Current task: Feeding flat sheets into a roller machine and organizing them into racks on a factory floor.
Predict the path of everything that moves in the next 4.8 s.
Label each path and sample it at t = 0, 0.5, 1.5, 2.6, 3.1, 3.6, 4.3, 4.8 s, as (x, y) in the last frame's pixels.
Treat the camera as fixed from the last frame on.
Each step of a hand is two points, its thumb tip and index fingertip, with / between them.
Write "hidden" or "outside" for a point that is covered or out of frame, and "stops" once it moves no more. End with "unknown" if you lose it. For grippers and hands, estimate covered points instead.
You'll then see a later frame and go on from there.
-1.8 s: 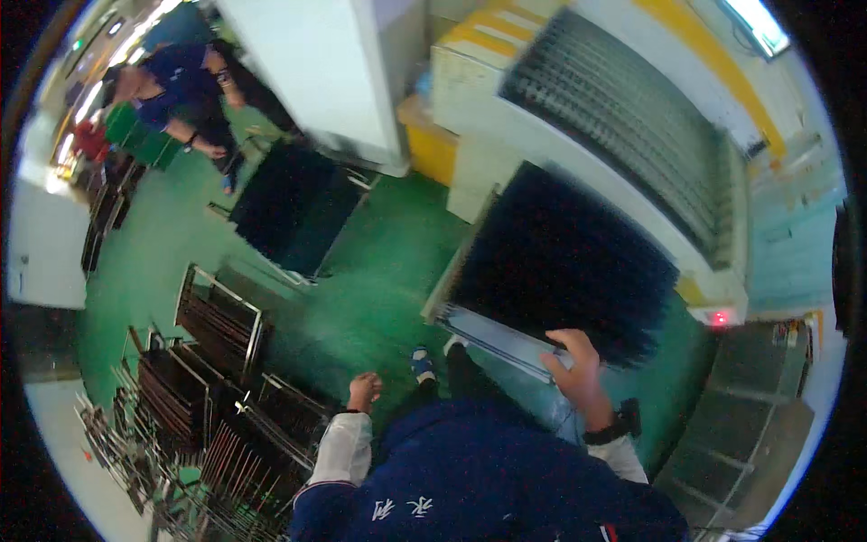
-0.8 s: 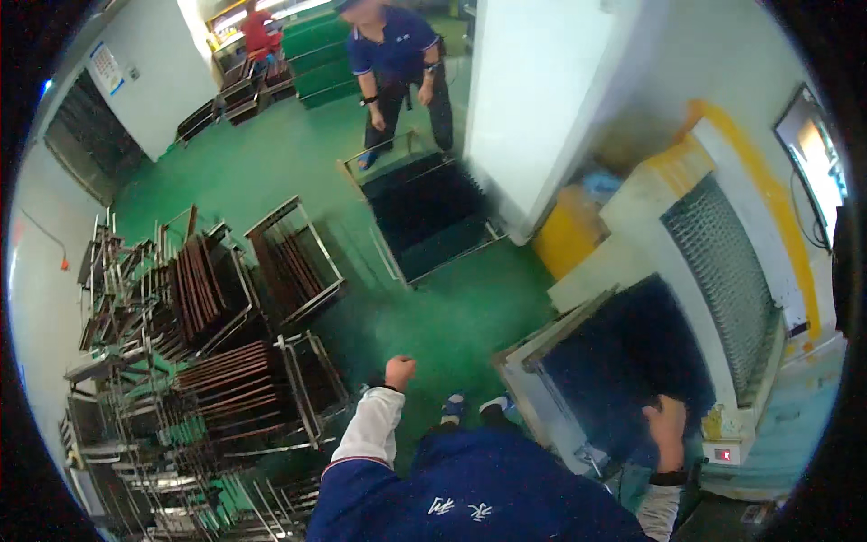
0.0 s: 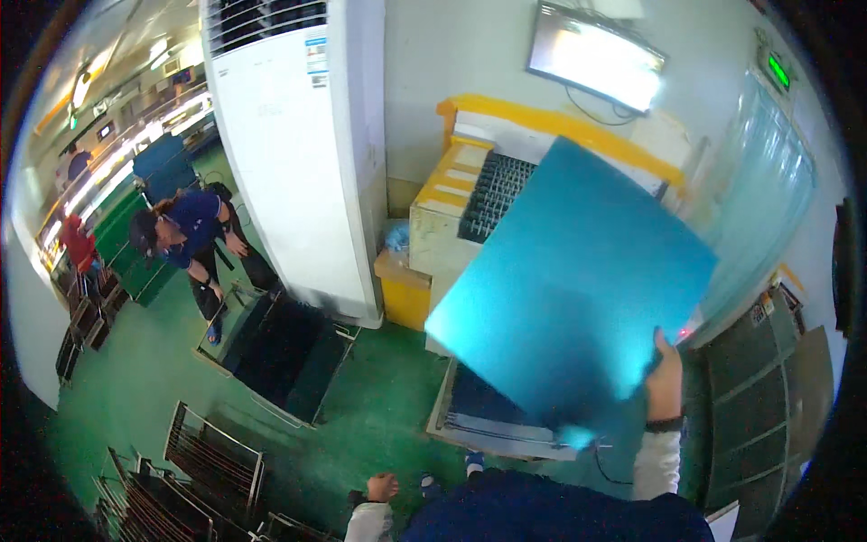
blue flat sheet: (572, 285) (573, 229) (561, 206) stops
blue flat sheet: hidden (514, 402) (514, 402) (514, 402) (514, 402) (514, 402) (515, 387) (533, 346)
left hand: (391, 476)/(394, 479) (397, 495)/(392, 496) (391, 444)/(389, 441) (404, 520)/(408, 520) (411, 509)/(412, 509) (399, 513)/(400, 513) (366, 492)/(366, 493) (310, 444)/(306, 447)
right hand: (656, 339)/(650, 338) (598, 278)/(603, 265) (573, 279)/(571, 283) (545, 394)/(545, 386) (548, 394)/(552, 383) (545, 395)/(549, 383) (550, 391)/(554, 377) (619, 341)/(622, 320)

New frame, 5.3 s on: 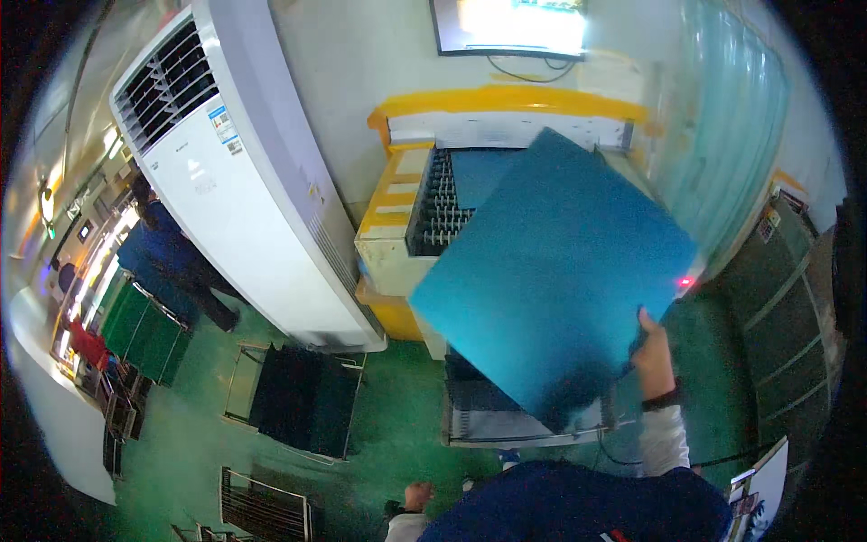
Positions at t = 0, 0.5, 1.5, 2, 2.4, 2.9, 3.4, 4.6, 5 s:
blue flat sheet: (488, 171) (488, 171) (488, 171) (528, 166) (527, 168) (530, 162) (532, 161) (518, 159) (518, 159)
blue flat sheet: (555, 278) (553, 277) (537, 268) (525, 274) (523, 273) (524, 266) (527, 256) (528, 228) (528, 231)
left hand: (427, 484)/(432, 486) (442, 463)/(448, 467) (509, 339)/(520, 337) (500, 336)/(514, 340) (496, 336)/(506, 344) (495, 329)/(507, 335) (498, 316)/(508, 323) (505, 286)/(516, 289) (500, 288)/(505, 291)
right hand: (646, 309)/(633, 307) (602, 309)/(597, 306) (574, 213)/(568, 227) (523, 188)/(522, 176) (515, 192)/(516, 179) (517, 187)/(520, 176) (515, 188)/(521, 180) (575, 250)/(576, 228) (575, 264)/(575, 249)

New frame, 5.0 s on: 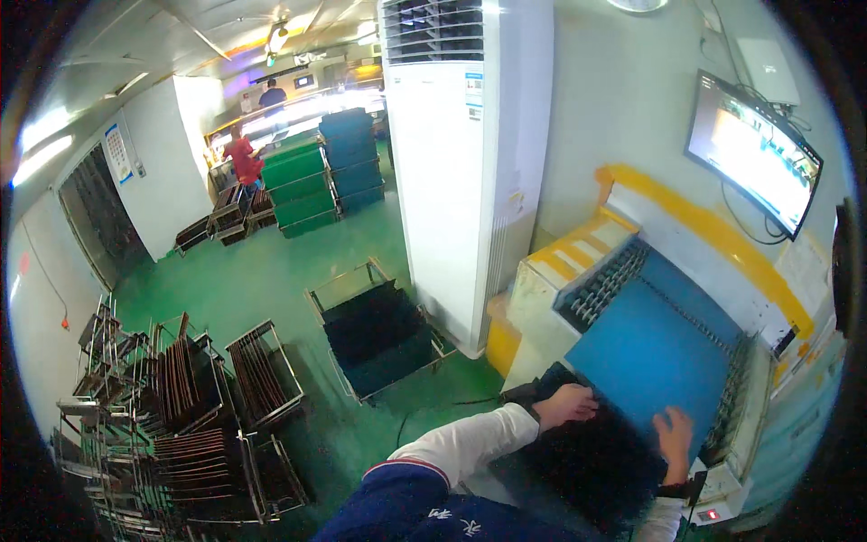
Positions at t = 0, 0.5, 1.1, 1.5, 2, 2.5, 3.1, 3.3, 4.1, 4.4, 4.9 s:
blue flat sheet: (650, 363) (645, 354) (660, 348) stops
left hand: (591, 390)/(594, 395) (502, 418)/(507, 421) (450, 455)/(454, 458) (440, 460)/(445, 464) (400, 464)/(406, 467) (366, 498)/(364, 501) (370, 490)/(373, 489) (381, 477)/(384, 477) (370, 488)/(378, 487) (366, 500)/(375, 500) (372, 504)/(375, 504)
right hand: (659, 421)/(670, 410) (679, 410)/(685, 406) (653, 505)/(658, 503) (557, 499)/(567, 487) (551, 487)/(564, 480) (552, 489)/(568, 479) (545, 485)/(562, 479) (545, 486)/(560, 483) (547, 485)/(565, 482) (548, 486)/(567, 481) (550, 484)/(571, 475)

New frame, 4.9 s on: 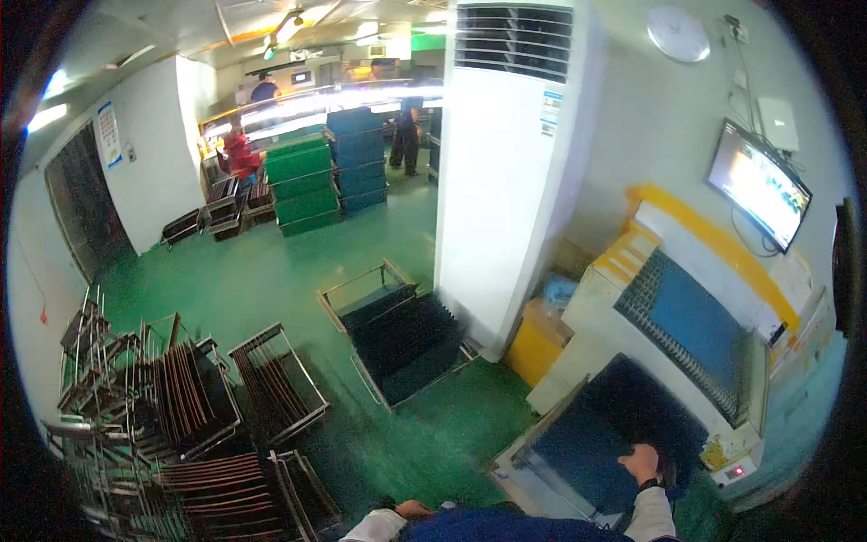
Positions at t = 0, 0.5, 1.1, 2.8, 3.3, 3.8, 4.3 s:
blue flat sheet: (589, 457) (589, 457) (589, 457) (592, 455) (657, 416) (678, 388) (670, 394)
left hand: (431, 515)/(428, 514) (435, 513)/(429, 513) (431, 521)/(432, 516) (447, 519)/(438, 518) (434, 517)/(445, 514) (457, 505)/(454, 503) (442, 498)/(440, 494)
right hand: (620, 460)/(635, 450) (623, 463)/(638, 451) (621, 463)/(635, 454) (625, 461)/(635, 455) (708, 443)/(716, 428) (704, 441)/(696, 435) (669, 431)/(662, 430)

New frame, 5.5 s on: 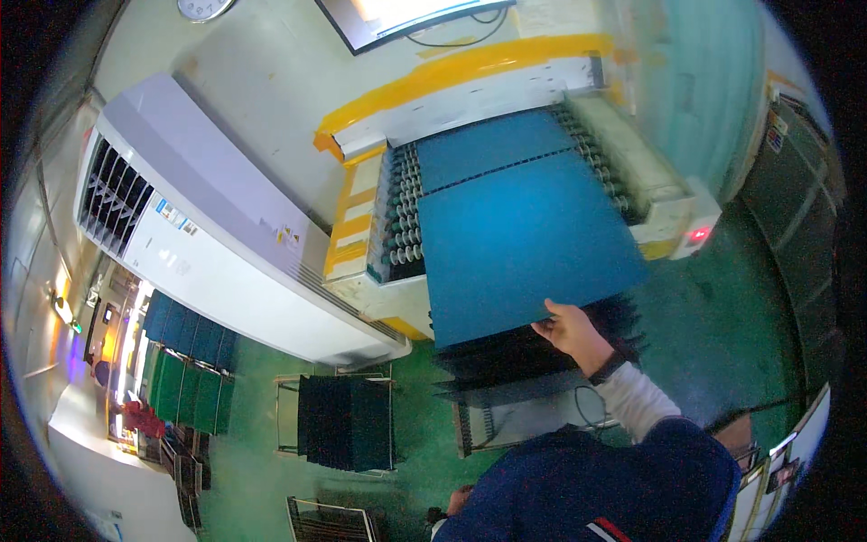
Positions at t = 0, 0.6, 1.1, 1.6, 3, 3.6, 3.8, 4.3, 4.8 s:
blue flat sheet: (528, 247) (526, 241) (524, 234) (524, 229) (503, 220) (451, 250) stops
left hand: (477, 490)/(475, 490) (480, 490)/(475, 490) (480, 490)/(475, 490) (482, 490)/(477, 492) (487, 489)/(486, 491) (493, 492)/(489, 495) (494, 495)/(489, 497) (496, 504)/(493, 504) (491, 511)/(490, 512)
right hand: (547, 301)/(545, 304) (546, 294)/(544, 297) (544, 288)/(542, 292) (545, 282)/(543, 286) (539, 259)/(537, 264) (530, 317)/(529, 323) (527, 354)/(526, 353) (537, 385)/(539, 370) (543, 379)/(550, 363)

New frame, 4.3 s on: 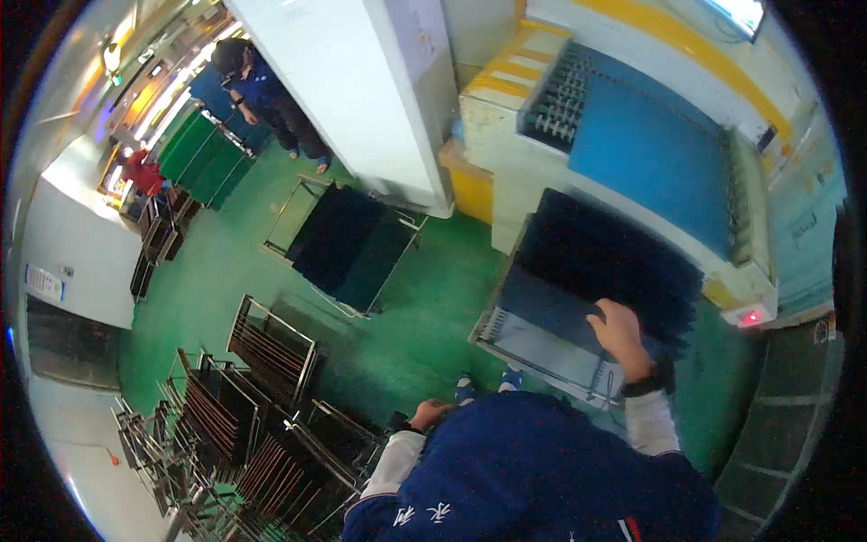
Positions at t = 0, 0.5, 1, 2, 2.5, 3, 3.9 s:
left hand: (450, 409)/(444, 407) (444, 413)/(439, 413) (446, 416)/(442, 419) (432, 408)/(430, 412) (431, 410)/(429, 407) (437, 417)/(437, 413) (434, 416)/(430, 414)
right hand: (592, 319)/(601, 307) (593, 318)/(604, 308) (594, 315)/(608, 300) (600, 313)/(615, 297) stops

